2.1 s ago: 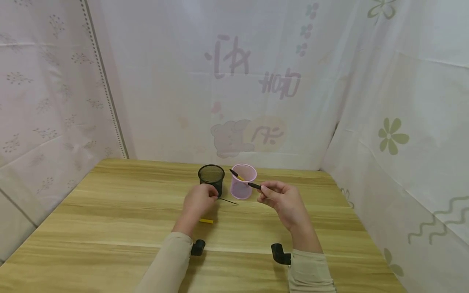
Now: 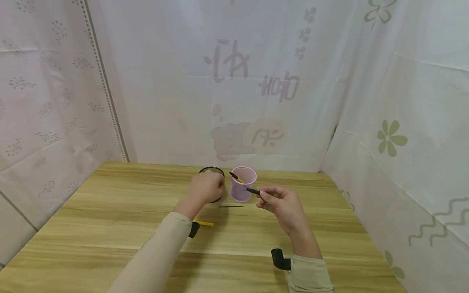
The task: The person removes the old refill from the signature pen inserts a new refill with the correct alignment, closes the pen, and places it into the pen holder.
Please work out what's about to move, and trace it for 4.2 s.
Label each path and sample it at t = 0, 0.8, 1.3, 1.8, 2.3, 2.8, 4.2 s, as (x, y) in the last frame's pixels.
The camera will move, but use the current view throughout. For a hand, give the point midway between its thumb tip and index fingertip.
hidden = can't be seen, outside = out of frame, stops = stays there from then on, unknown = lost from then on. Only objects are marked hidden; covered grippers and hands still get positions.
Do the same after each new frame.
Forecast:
left hand: (227, 187) (222, 177) (227, 182) (232, 181) (231, 181) (231, 183) (220, 179)

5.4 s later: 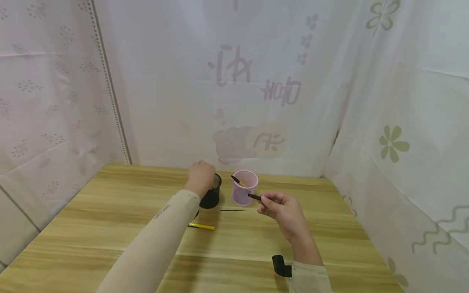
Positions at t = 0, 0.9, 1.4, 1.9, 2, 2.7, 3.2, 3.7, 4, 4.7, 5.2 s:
black pen grip section: (256, 197) (256, 198) (254, 197) (250, 194) (250, 194) (248, 193) (246, 193) stops
thin black pen refill: hidden (215, 181) (208, 170) (203, 177) (205, 181) (219, 189) (223, 190) (228, 191) (230, 193) stops
left hand: (218, 177) (219, 172) (210, 164) (199, 175) (199, 179) (211, 187) (215, 187) (221, 189) (225, 190) (231, 192) (231, 191)
right hand: (269, 199) (268, 199) (267, 199) (264, 195) (263, 194) (261, 193) (260, 194) stops

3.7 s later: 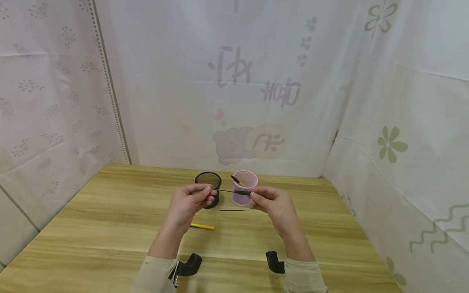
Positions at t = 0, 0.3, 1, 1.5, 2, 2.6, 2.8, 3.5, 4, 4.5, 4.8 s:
yellow pen barrel: (202, 226) (202, 226) (202, 226) (202, 226) (202, 226) (202, 226) (203, 226) (203, 221) (206, 199) (208, 196) (208, 195)
thin black pen refill: (228, 191) (231, 193) (233, 194) (234, 193) (237, 191) (240, 190) (239, 190) (241, 190) stops
left hand: (221, 189) (225, 190) (231, 192) (231, 191) (227, 192) (207, 220) (207, 221) (206, 222) (213, 203) (216, 199) (217, 198)
right hand: (258, 194) (257, 196) (258, 197) (258, 196) (262, 195) (265, 194) stops

